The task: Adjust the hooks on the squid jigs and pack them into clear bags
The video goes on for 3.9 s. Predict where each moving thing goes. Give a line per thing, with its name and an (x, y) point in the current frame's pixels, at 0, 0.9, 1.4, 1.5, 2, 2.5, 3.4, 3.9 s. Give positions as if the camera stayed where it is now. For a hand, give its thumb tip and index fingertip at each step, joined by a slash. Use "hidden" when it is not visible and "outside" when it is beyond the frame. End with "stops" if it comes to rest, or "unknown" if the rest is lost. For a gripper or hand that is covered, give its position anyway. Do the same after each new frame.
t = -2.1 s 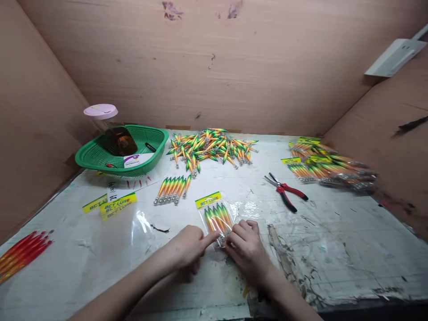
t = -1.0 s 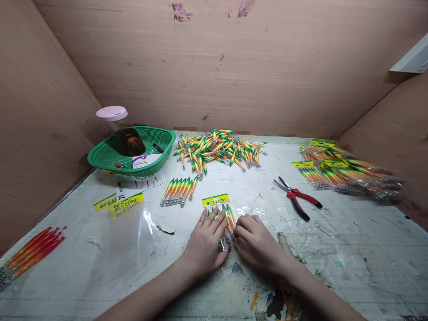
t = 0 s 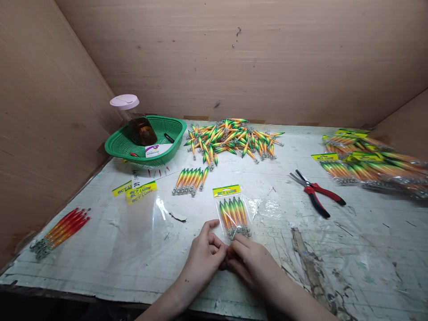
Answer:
clear bag of squid jigs with yellow header: (232, 216) (232, 216) (232, 214) (232, 213) (232, 214) (235, 217) (238, 229) (237, 228)
left hand: (227, 246)/(218, 225) (229, 242)/(240, 216) (227, 241)/(239, 215) (227, 240)/(239, 215) (225, 242)/(234, 214) (224, 252)/(231, 260) (220, 252)/(225, 259) (222, 254)/(224, 263)
right hand: (231, 257)/(232, 264) (251, 242)/(246, 240) (242, 236)/(242, 236) (241, 236)/(241, 234) (247, 239)/(247, 233) (267, 262)/(250, 257) (260, 251)/(258, 262) (260, 255)/(257, 264)

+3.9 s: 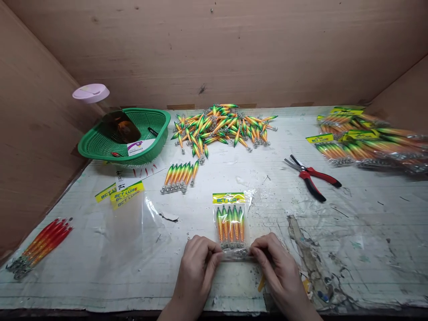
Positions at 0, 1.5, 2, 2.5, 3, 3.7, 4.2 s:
clear bag of squid jigs with yellow header: (230, 224) outside (416, 127) hidden hidden hidden hidden
clear bag with yellow header: (132, 220) (132, 220) (132, 220) (121, 213) (151, 168) (158, 184) (158, 182)
green and orange squid jig: (195, 171) (195, 171) (195, 171) (195, 171) (194, 172) (222, 180) (222, 178)
right hand: (256, 248)/(253, 257) outside (330, 188)/(332, 177) unknown

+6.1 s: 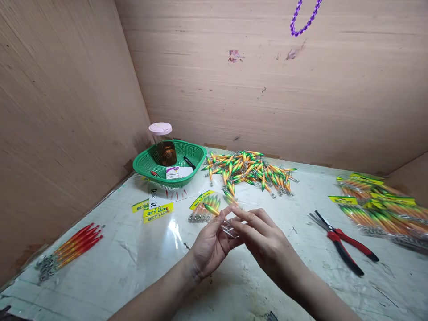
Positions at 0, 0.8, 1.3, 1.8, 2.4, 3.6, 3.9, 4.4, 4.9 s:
clear bag with yellow header: (217, 221) (196, 195) (204, 207) (208, 210) (220, 215) (213, 213) (218, 215) (213, 216) (187, 203)
green and orange squid jig: (215, 213) (186, 195) (195, 205) (202, 211) (214, 216) (206, 215) (211, 216) (207, 216) hidden
green and orange squid jig: (216, 208) (216, 208) (215, 207) (270, 221) (224, 211) (211, 212) (216, 215) (212, 213) hidden
green and orange squid jig: hidden hidden hidden hidden hidden (240, 247) (222, 214) (217, 210) hidden
left hand: (224, 210)/(236, 207) (185, 191)/(193, 182) (192, 194)/(201, 190) (201, 199)/(207, 192) (217, 205)/(225, 203) (211, 202)/(216, 199) (216, 206)/(223, 204) (210, 202)/(215, 199) (184, 193)/(187, 186)
right hand: (241, 231)/(229, 227) (228, 208)/(226, 211) (210, 226)/(214, 221) (286, 252)/(283, 245) (244, 238)/(231, 234) (248, 275)/(247, 277) (247, 241)/(236, 241) (242, 215)/(244, 217) (196, 217)/(198, 212)

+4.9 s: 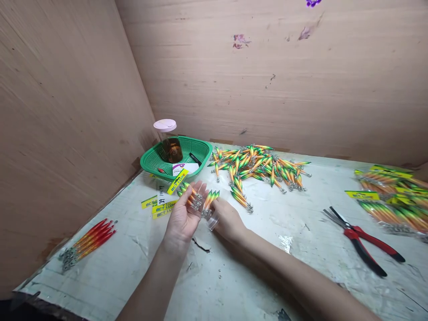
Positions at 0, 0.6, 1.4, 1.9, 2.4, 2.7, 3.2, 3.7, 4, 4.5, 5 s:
clear bag with yellow header: (194, 200) (218, 212) (219, 213) (194, 199) (216, 212) (231, 221) (234, 223) (237, 224) stops
green and orange squid jig: hidden (249, 232) (224, 204) (196, 189) (220, 200) (234, 211) hidden hidden hidden hidden hidden
green and orange squid jig: hidden hidden hidden hidden (276, 253) (250, 227) (248, 219) (250, 218) (250, 219) (249, 224) (249, 220)
left hand: (191, 190)/(193, 183) (220, 202)/(223, 197) (219, 200)/(222, 197) (194, 191)/(196, 182) (221, 204)/(222, 198) (235, 215)/(237, 210) (240, 218)/(242, 215) (244, 220)/(246, 216) stops
right hand: (203, 214)/(205, 208) (270, 265)/(263, 260) (248, 210)/(252, 214) (203, 216)/(204, 212) (305, 303)/(306, 291) (266, 256)/(261, 256) (265, 241)/(267, 247) (264, 241)/(266, 247) (263, 243)/(264, 245) (268, 255)/(267, 259) (269, 248)/(267, 252)

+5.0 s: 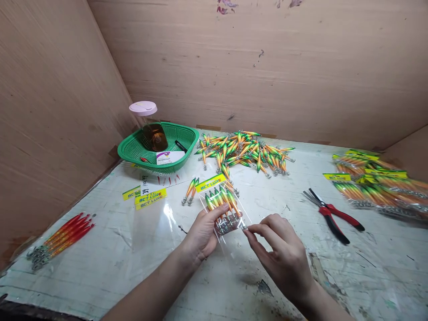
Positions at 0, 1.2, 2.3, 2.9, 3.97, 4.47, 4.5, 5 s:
clear bag with yellow header: (223, 210) (221, 211) (223, 211) (243, 229) (248, 234) stops
green and orange squid jig: (234, 205) (233, 203) (234, 206) (254, 223) (258, 231) (256, 229) (256, 229) (257, 234)
left hand: (229, 205)/(232, 203) (228, 205)/(230, 204) (236, 211)/(232, 207) (257, 228)/(250, 222) (246, 267)/(233, 236) (242, 267)/(227, 244) (242, 267)/(227, 244) (228, 267)/(238, 252)
right hand: (251, 229)/(250, 234) (255, 225)/(253, 226) (252, 230)/(255, 235) (269, 251)/(269, 262) (279, 273)/(275, 276) (242, 281)/(246, 291) (243, 281)/(247, 293) (332, 269)/(327, 251)

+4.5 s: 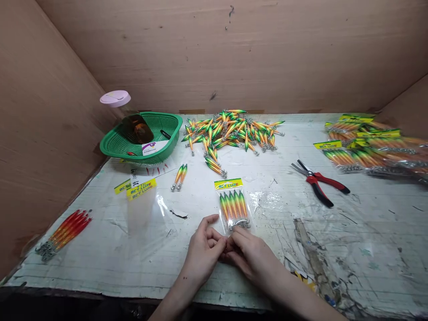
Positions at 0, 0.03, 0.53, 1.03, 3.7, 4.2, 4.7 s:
left hand: (228, 238)/(217, 220) (228, 238)/(217, 221) (215, 240)/(225, 226) (222, 250)/(232, 256) unknown
right hand: (229, 249)/(232, 257) (230, 249)/(233, 258) (311, 230)/(306, 215) (265, 253)/(254, 258) unknown

